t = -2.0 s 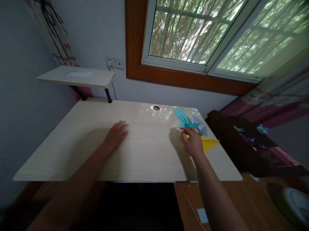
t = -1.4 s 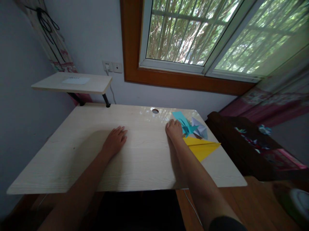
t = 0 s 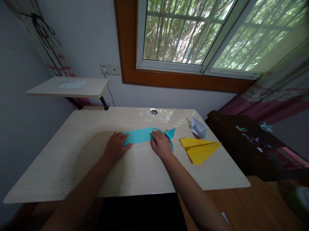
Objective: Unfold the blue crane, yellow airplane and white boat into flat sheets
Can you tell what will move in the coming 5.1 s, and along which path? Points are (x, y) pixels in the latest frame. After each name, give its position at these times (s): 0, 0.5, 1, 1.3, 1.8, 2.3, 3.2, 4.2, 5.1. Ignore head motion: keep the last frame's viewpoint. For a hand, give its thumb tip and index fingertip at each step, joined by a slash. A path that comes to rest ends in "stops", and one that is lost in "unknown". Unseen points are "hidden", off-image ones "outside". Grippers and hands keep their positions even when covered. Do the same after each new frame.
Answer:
blue paper crane: (168, 134) (168, 134) (168, 134) (168, 134) (168, 136) (159, 138) (140, 129) (141, 129) (142, 125)
flat blue paper strip: (138, 136) (136, 139) (133, 143) (134, 141) (114, 134) (84, 139) stops
left hand: (132, 144)/(130, 135) (132, 145)/(130, 132) (128, 142)/(128, 137) (126, 140)/(127, 136) (106, 136)/(106, 132) (80, 143)/(78, 137) (135, 130)/(136, 130) (136, 129)/(134, 131) (131, 127)/(130, 123)
right hand: (152, 140)/(150, 134) (149, 145)/(144, 139) (149, 144)/(145, 139) (159, 142)/(153, 138) (171, 141)/(172, 133) (167, 142)/(163, 138) (143, 134)/(143, 132) (145, 129)/(148, 132) (148, 127)/(145, 127)

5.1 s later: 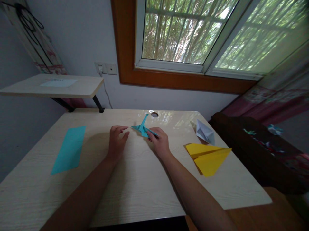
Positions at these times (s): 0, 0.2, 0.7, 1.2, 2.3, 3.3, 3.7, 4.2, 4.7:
left hand: (129, 132)/(128, 128) (134, 136)/(132, 127) (133, 137)/(135, 130) (133, 135)/(133, 127) (129, 131)/(129, 129) (124, 127)/(124, 122) (133, 132)/(130, 125) (138, 140)/(138, 136) (138, 138)/(139, 136)
right hand: (149, 133)/(146, 132) (148, 135)/(144, 132) (147, 136)/(142, 136) (145, 137)/(140, 135) (148, 133)/(151, 127) (144, 137)/(148, 128) (146, 135)/(150, 131) (145, 134)/(148, 134) (146, 134)/(146, 133)

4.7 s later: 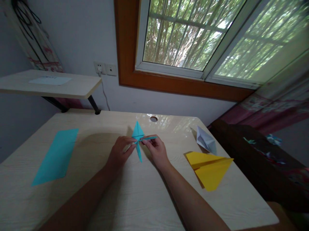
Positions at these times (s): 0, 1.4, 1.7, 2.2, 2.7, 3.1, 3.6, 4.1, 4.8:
blue paper crane: (139, 137) (134, 143) (134, 142) (134, 143) (134, 143) (134, 143) (135, 143) (135, 145) (136, 142)
left hand: (135, 146)/(137, 143) (133, 141)/(130, 142) (132, 140)/(129, 139) (134, 143)/(131, 137) (136, 144)/(131, 137) (135, 143)/(132, 137) (133, 146)/(131, 135) (133, 147)/(132, 136) (134, 146)/(129, 135)
right hand: (144, 141)/(145, 140) (137, 149)/(134, 146) (138, 148)/(135, 145) (139, 148)/(137, 144) (138, 148)/(138, 139) (138, 149)/(139, 137) (139, 148)/(143, 136) (141, 147)/(140, 146) (142, 146)/(143, 147)

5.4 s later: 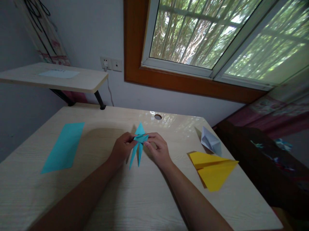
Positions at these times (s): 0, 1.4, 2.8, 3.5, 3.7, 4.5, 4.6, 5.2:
left hand: (137, 141)/(139, 139) (142, 146)/(142, 136) (140, 140)/(137, 139) (138, 140)/(138, 143) (139, 142)/(138, 148) (140, 142)/(138, 147) (139, 141)/(139, 146) (139, 141)/(138, 140)
right hand: (146, 143)/(144, 143) (151, 135)/(151, 137) (142, 144)/(142, 141) (142, 144)/(141, 135) (142, 144)/(140, 135) (147, 139)/(145, 137) (148, 138)/(146, 137) (144, 141)/(143, 142)

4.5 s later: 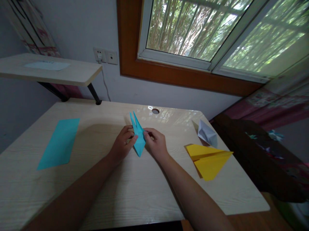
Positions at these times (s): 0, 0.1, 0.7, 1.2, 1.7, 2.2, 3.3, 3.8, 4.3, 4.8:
left hand: (137, 136)/(136, 141) (136, 135)/(136, 140) (137, 135)/(136, 134) (137, 136)/(138, 135) (135, 133)/(134, 134) (130, 129)/(129, 131) (138, 135)/(134, 128) (136, 134)/(137, 131) (140, 142)/(137, 134) (134, 133)/(133, 133)

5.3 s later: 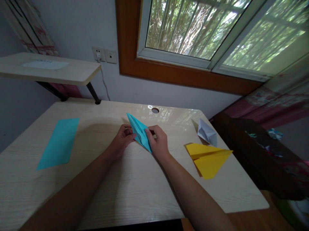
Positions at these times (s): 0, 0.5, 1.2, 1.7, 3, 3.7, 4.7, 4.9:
blue paper crane: (140, 132) (140, 134) (137, 125) (140, 126) (142, 126) (140, 120) (141, 133) (140, 137)
left hand: (136, 135)/(132, 129) (139, 138)/(133, 125) (137, 134)/(134, 134) (134, 131)/(132, 131) (132, 131)/(130, 130) (126, 129)/(126, 127) (137, 138)/(135, 125) (137, 137)/(138, 127)
right hand: (147, 130)/(146, 132) (146, 131)/(145, 133) (139, 137)/(141, 133) (148, 131)/(148, 133) (141, 136)/(147, 127) (150, 130)/(150, 129) (153, 130)/(150, 133) (153, 131)/(150, 134)

